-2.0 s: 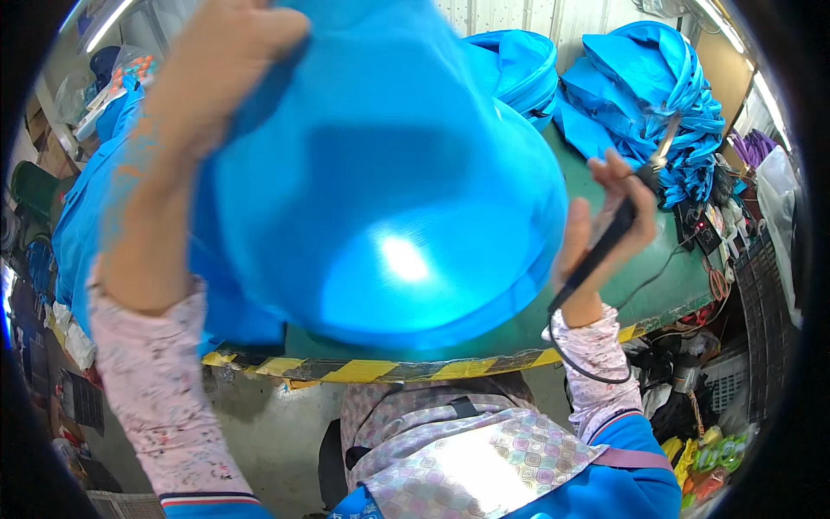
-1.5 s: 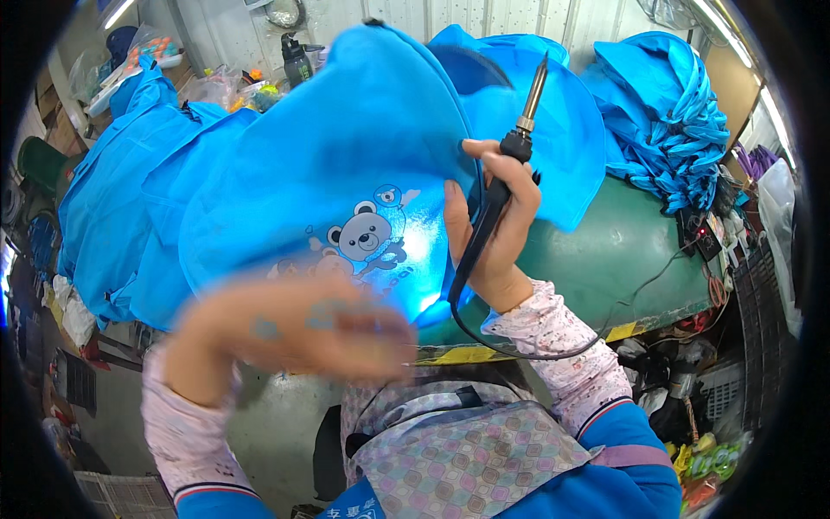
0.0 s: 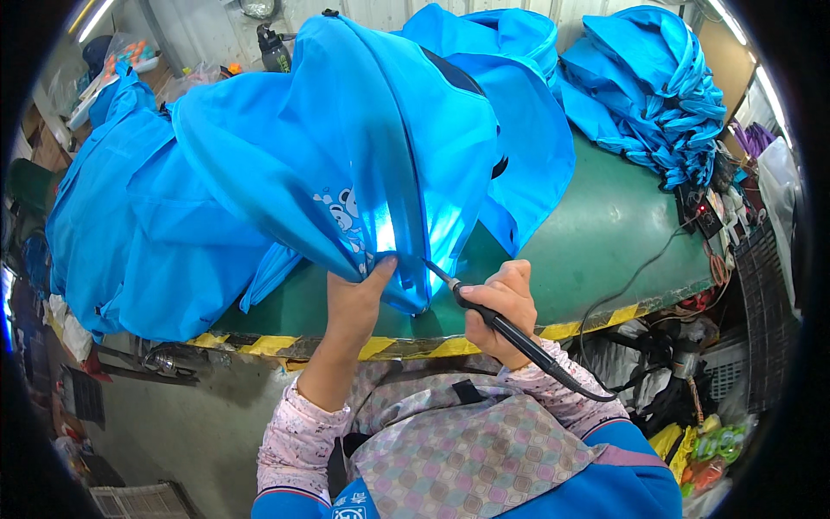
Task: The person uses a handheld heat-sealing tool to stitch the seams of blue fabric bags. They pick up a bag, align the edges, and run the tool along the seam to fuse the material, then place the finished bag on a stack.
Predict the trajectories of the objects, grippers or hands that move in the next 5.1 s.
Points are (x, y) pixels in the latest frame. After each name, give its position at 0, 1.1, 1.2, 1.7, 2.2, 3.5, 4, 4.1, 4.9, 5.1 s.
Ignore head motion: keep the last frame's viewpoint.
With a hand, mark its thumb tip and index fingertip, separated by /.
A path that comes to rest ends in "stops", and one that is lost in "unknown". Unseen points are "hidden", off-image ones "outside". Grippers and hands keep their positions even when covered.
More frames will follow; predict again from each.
black soldering iron: (490, 317) (473, 326) (472, 323) (483, 299) (501, 171) (538, 198) (428, 162) (372, 147) (497, 157) (514, 174)
blue fabric canopy with bear print: (376, 162) (408, 160) (411, 168) (415, 164) (411, 148) (440, 52) stops
blue fabric canopy with bear print: (195, 247) (195, 247) (195, 247) (195, 247) (195, 247) (230, 207) (254, 161) (284, 175) (372, 163) (360, 164)
left hand: (391, 255)/(378, 234) (406, 270)/(393, 270) (407, 273)/(392, 276) (403, 276)/(383, 276) (433, 291)/(369, 241) (305, 250)/(284, 243) (326, 231)/(279, 215) (341, 250)/(300, 237) (406, 264)/(402, 252) (413, 267)/(405, 244)
right hand: (458, 310)/(463, 288) (446, 326)/(447, 304) (442, 318)/(442, 299) (450, 306)/(451, 285) (467, 162)/(510, 134) (514, 214)/(531, 186) (361, 203)/(406, 135) (322, 194)/(358, 118) (448, 159)/(495, 123) (462, 174)/(509, 144)

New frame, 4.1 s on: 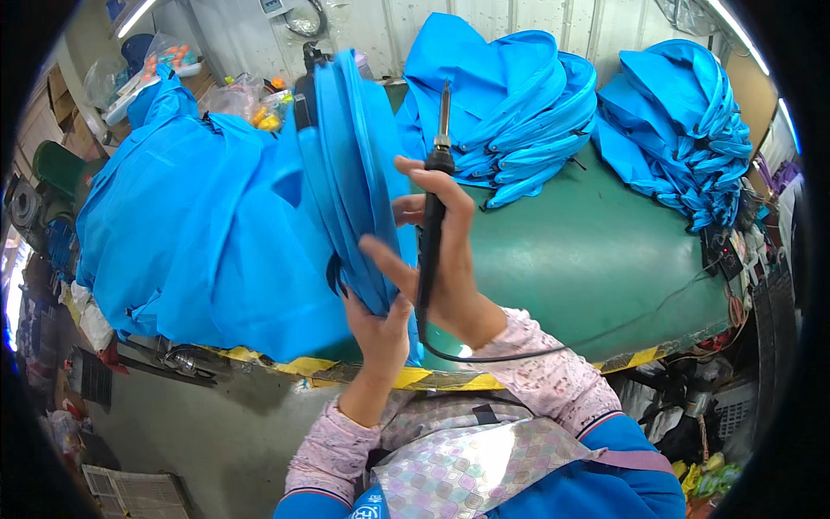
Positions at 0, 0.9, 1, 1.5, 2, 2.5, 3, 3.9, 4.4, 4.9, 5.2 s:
black soldering iron: (436, 201) (543, 211) (556, 227) (524, 363) (549, 277) (553, 249) (521, 366) (568, 234) (626, 242) (554, 175) (539, 194)
blue fabric canopy with bear print: (337, 208) (425, 206) (410, 202) (431, 199) (434, 204) (420, 208) (440, 208) (451, 208) (407, 192) (427, 214) (412, 210)
left hand: (391, 287)/(350, 269) (449, 302)/(444, 290) (455, 305)/(447, 282) (463, 301)/(456, 288) (458, 300)/(453, 284) (422, 320)/(405, 292) (455, 313)/(442, 292) (376, 302)/(375, 265) (344, 56)/(367, 13) (424, 425)/(419, 392) (413, 312)/(411, 285)
right hand: (383, 238)/(427, 175) (497, 208)/(543, 179) (509, 223)/(555, 199) (503, 350)/(509, 335) (505, 281)/(528, 264) (522, 249)/(537, 232) (493, 359)/(497, 341) (528, 232)/(559, 212) (533, 254)/(614, 232) (500, 175)/(546, 135) (487, 194)/(527, 166)

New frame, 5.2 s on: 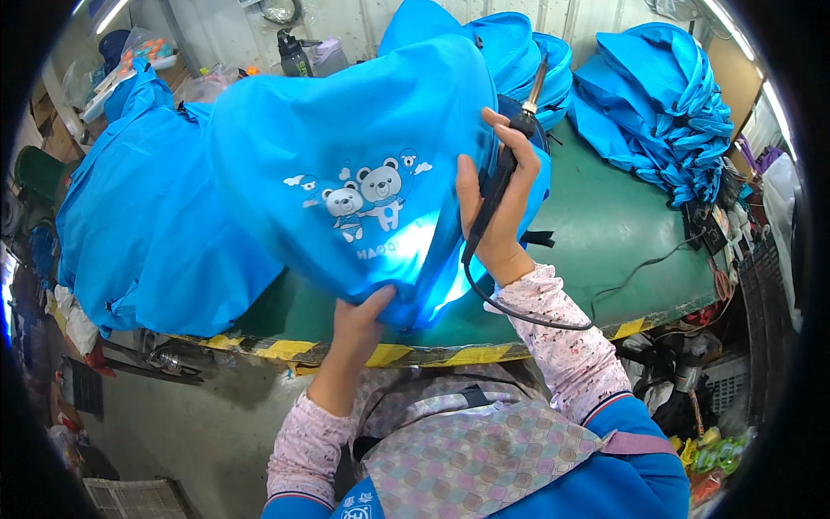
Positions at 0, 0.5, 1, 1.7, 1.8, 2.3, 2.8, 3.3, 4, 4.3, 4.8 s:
black soldering iron: (511, 156) (492, 356) (492, 341) (479, 351) (476, 351) (550, 283) (520, 177) (574, 217) (569, 224) (529, 234) (546, 238)
blue fabric canopy with bear print: (383, 182) (414, 172) (420, 171) (451, 178) (451, 178) (450, 171) (469, 104) (525, 9) (536, 73) stops
blue fabric canopy with bear print: (156, 227) (156, 227) (156, 227) (156, 227) (156, 227) (156, 227) (156, 227) (156, 227) (156, 227) (171, 212) (215, 93)
left hand: (388, 287)/(386, 261) (427, 279)/(416, 257) (429, 280)/(421, 265) (430, 284)/(416, 279) (432, 284)/(417, 280) (425, 279)/(409, 272) (431, 279)/(421, 236) (488, 67)/(493, 39) (274, 243)/(257, 201) (159, 335)/(144, 307) (290, 243)/(286, 234)
right hand: (458, 159)/(497, 127) (464, 343)/(466, 326) (461, 333)/(466, 311) (448, 337)/(451, 317) (447, 336)/(449, 318) (520, 280)/(536, 259) (461, 199)/(518, 152) (540, 219)/(570, 197) (549, 228)/(562, 202) (505, 244)/(517, 215) (511, 250)/(541, 214)

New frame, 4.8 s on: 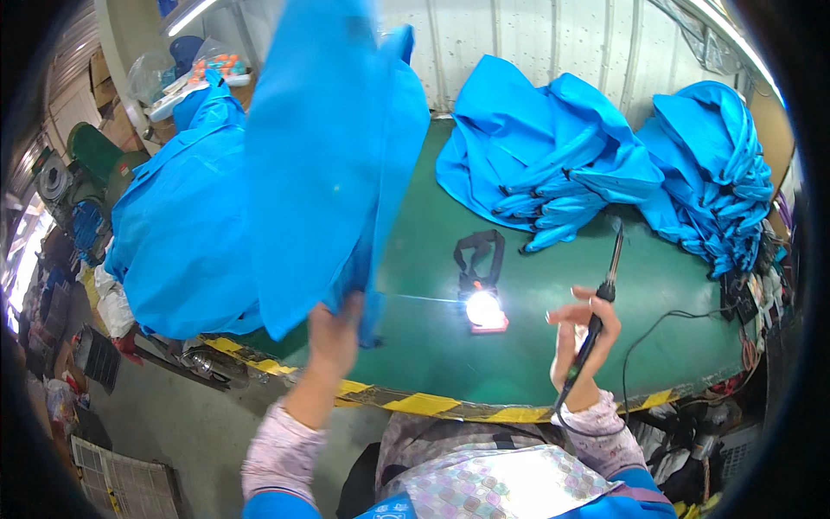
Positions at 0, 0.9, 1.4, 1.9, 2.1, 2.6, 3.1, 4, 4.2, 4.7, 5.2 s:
black soldering iron: (597, 318) (566, 302) (541, 414) (544, 343) (564, 317) (558, 343) (528, 413) (621, 297) (689, 307) (568, 270) (567, 404)
blue fabric canopy with bear print: (331, 169) (457, 252) (461, 249) (478, 256) (479, 261) (493, 263) (498, 264) (491, 258) (460, 241) (454, 264) (486, 253)
left hand: (358, 292)/(354, 282) (491, 355)/(484, 339) (498, 346)/(495, 334) (484, 357)/(479, 336) (459, 360)/(447, 330) (494, 352)/(487, 331) (491, 349)/(482, 332) (396, 143)/(385, 133) (351, 102)/(371, 65) (427, 418)/(416, 393) (492, 342)/(483, 327)
right hand: (565, 326)/(596, 297) (517, 302)/(558, 290) (522, 397)/(528, 385) (516, 352)/(512, 343) (525, 322)/(547, 302) (532, 340)/(545, 329) (508, 392)/(515, 377) (594, 293)/(614, 274) (641, 291)/(687, 284) (525, 270)/(558, 249) (539, 392)/(553, 377)

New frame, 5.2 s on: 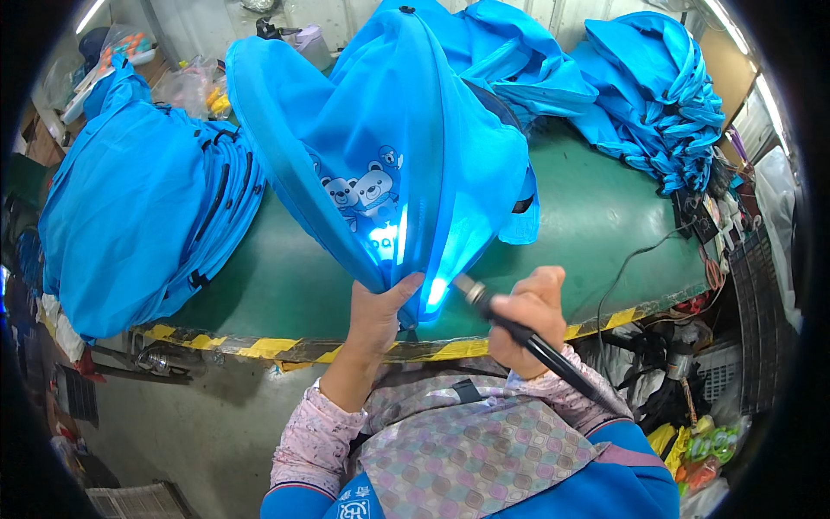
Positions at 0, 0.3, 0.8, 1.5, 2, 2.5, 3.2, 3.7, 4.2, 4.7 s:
black soldering iron: (516, 330) (477, 345) (514, 290) (469, 343) (559, 247) (535, 187) (591, 209) (525, 221) (486, 234) (382, 166)
blue fabric canopy with bear print: (389, 162) (396, 163) (390, 166) (432, 165) (420, 162) (409, 86) (512, 54) (498, 52) stops
blue fabric canopy with bear print: (136, 218) (136, 218) (136, 218) (136, 218) (136, 218) (136, 218) (136, 218) (130, 209) (152, 169) (327, 177)
left hand: (418, 268)/(407, 253) (411, 270)/(403, 258) (391, 281)/(378, 268) (415, 277)/(402, 277) (403, 280)/(385, 271) (415, 238)/(406, 208) (507, 121)/(518, 85) (169, 281)/(154, 240) (119, 98)/(100, 113) (214, 80)/(208, 91)
right hand: (481, 319)/(492, 298) (450, 324)/(454, 309) (474, 289)/(489, 277) (434, 327)/(438, 310) (538, 240)/(554, 219) (461, 215)/(526, 162) (560, 215)/(579, 194) (497, 236)/(518, 204) (453, 253)/(466, 220) (338, 199)/(370, 136)

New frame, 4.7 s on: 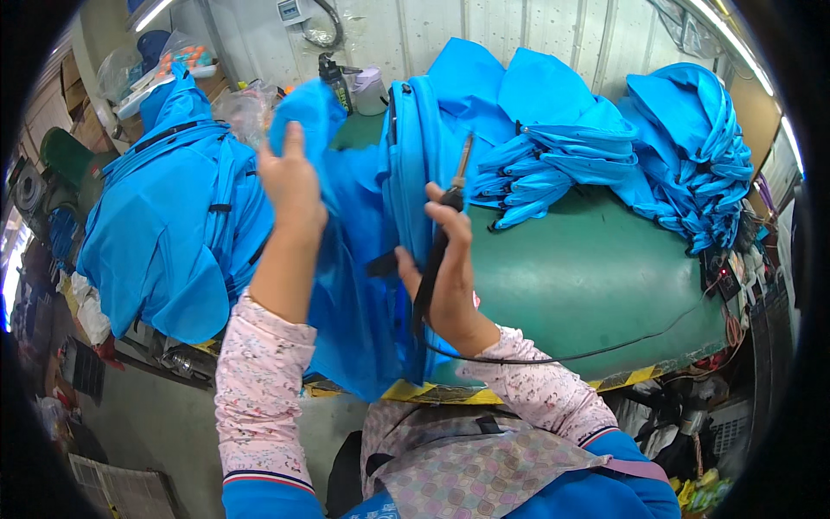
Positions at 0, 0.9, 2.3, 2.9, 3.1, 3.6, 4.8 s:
black soldering iron: (444, 234) (515, 227) (520, 398) (511, 285) (537, 265) (500, 306) (569, 238)
blue fabric canopy with bear print: (383, 227) (425, 231) (412, 239) (418, 239) (426, 238) (439, 242) (449, 231)
left hand: (285, 124)/(276, 130) (381, 380)/(379, 357) (462, 328)/(451, 299) (451, 330)/(437, 307) (425, 339)/(415, 318) (466, 336)/(451, 309) (424, 360)/(410, 338)
right hand: (399, 257)/(436, 208) (465, 240)/(508, 201) (497, 385)/(501, 368) (483, 295)/(499, 272) (509, 274)/(525, 250) (472, 320)/(482, 298) (543, 239)/(564, 214)

